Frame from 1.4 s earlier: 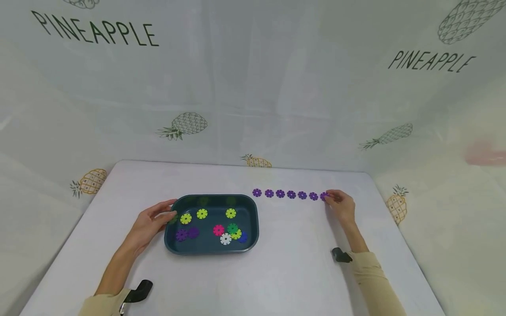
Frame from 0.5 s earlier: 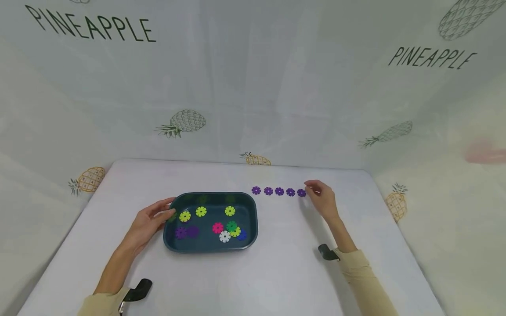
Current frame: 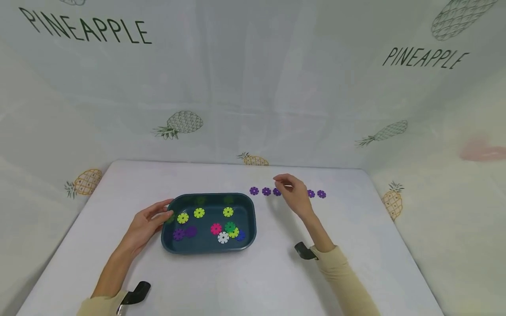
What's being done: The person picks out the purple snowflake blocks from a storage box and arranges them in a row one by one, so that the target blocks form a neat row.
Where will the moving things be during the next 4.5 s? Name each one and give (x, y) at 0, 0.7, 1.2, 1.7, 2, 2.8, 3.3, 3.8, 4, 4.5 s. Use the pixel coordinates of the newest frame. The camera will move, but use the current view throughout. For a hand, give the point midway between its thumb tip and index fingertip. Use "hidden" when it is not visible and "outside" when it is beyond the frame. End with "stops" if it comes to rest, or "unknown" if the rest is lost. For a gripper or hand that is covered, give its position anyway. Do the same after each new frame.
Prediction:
purple snowflake block: (191, 232) (191, 232) (191, 232) (191, 232) (191, 232) (191, 232) (190, 234) (196, 224) (200, 220) (207, 204)
right hand: (277, 182) (240, 187) (217, 196) (199, 207) (192, 215) (188, 230) (187, 237) (191, 226) (192, 223) (202, 207)

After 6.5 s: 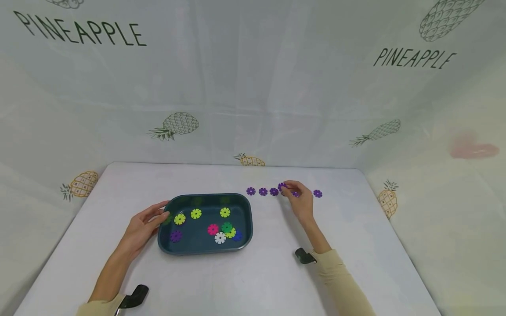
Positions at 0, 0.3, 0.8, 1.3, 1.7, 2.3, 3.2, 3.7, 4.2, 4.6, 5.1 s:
purple snowflake block: (282, 186) (296, 186) (312, 186) (324, 189) (328, 193) stops
right hand: (285, 187) (299, 186) (317, 186) (329, 190) (334, 193) (335, 193) (313, 193) (295, 189) (274, 189) (251, 191) (218, 201)

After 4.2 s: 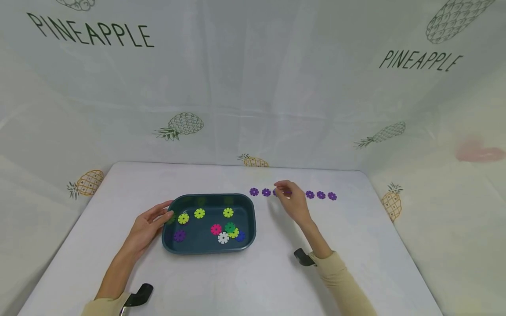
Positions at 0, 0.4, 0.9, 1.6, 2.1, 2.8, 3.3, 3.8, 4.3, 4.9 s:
purple snowflake block: (179, 236) (179, 236) (179, 236) (179, 236) (179, 236) (179, 236) (181, 237) (186, 226) (191, 217) (215, 204)
right hand: (277, 190) (255, 191) (222, 201) (194, 212) (182, 223) (178, 239) (179, 239) (182, 230) (190, 219) (218, 205)

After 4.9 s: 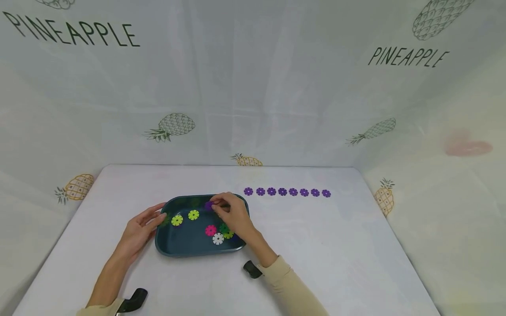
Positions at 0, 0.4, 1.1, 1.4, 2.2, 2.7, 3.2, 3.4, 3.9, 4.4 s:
purple snowflake block: (209, 205) (224, 195) (254, 188) (267, 186) (298, 187) (317, 187) (327, 189) (330, 189) (336, 192) (336, 193)
right hand: (211, 206) (227, 196) (258, 189) (272, 188) (304, 188) (323, 188) (334, 190) (338, 191) (344, 192) (344, 194)

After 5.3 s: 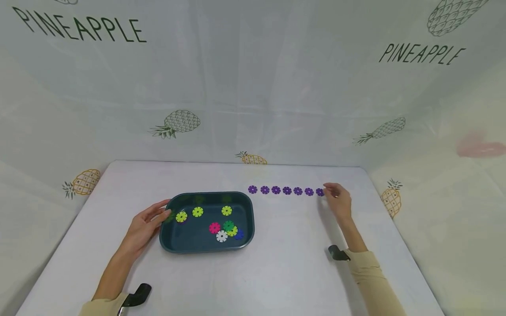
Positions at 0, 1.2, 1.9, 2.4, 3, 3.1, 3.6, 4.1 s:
right hand: (329, 189) (290, 189) (263, 192) (241, 196) (215, 202) (211, 203) (199, 205) (189, 210)

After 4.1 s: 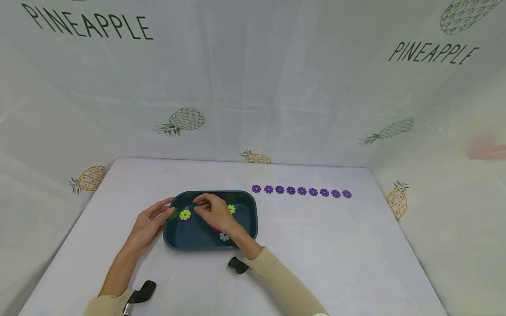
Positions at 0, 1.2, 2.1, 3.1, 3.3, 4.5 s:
purple snowflake block: (186, 218) (186, 218) (195, 217) (209, 217) (214, 214) (243, 190)
yellow-green snowflake block: (185, 214) (185, 214) (191, 220) (187, 225) stops
right hand: (193, 208) (183, 218) (188, 223) (205, 218) (211, 216) (244, 191)

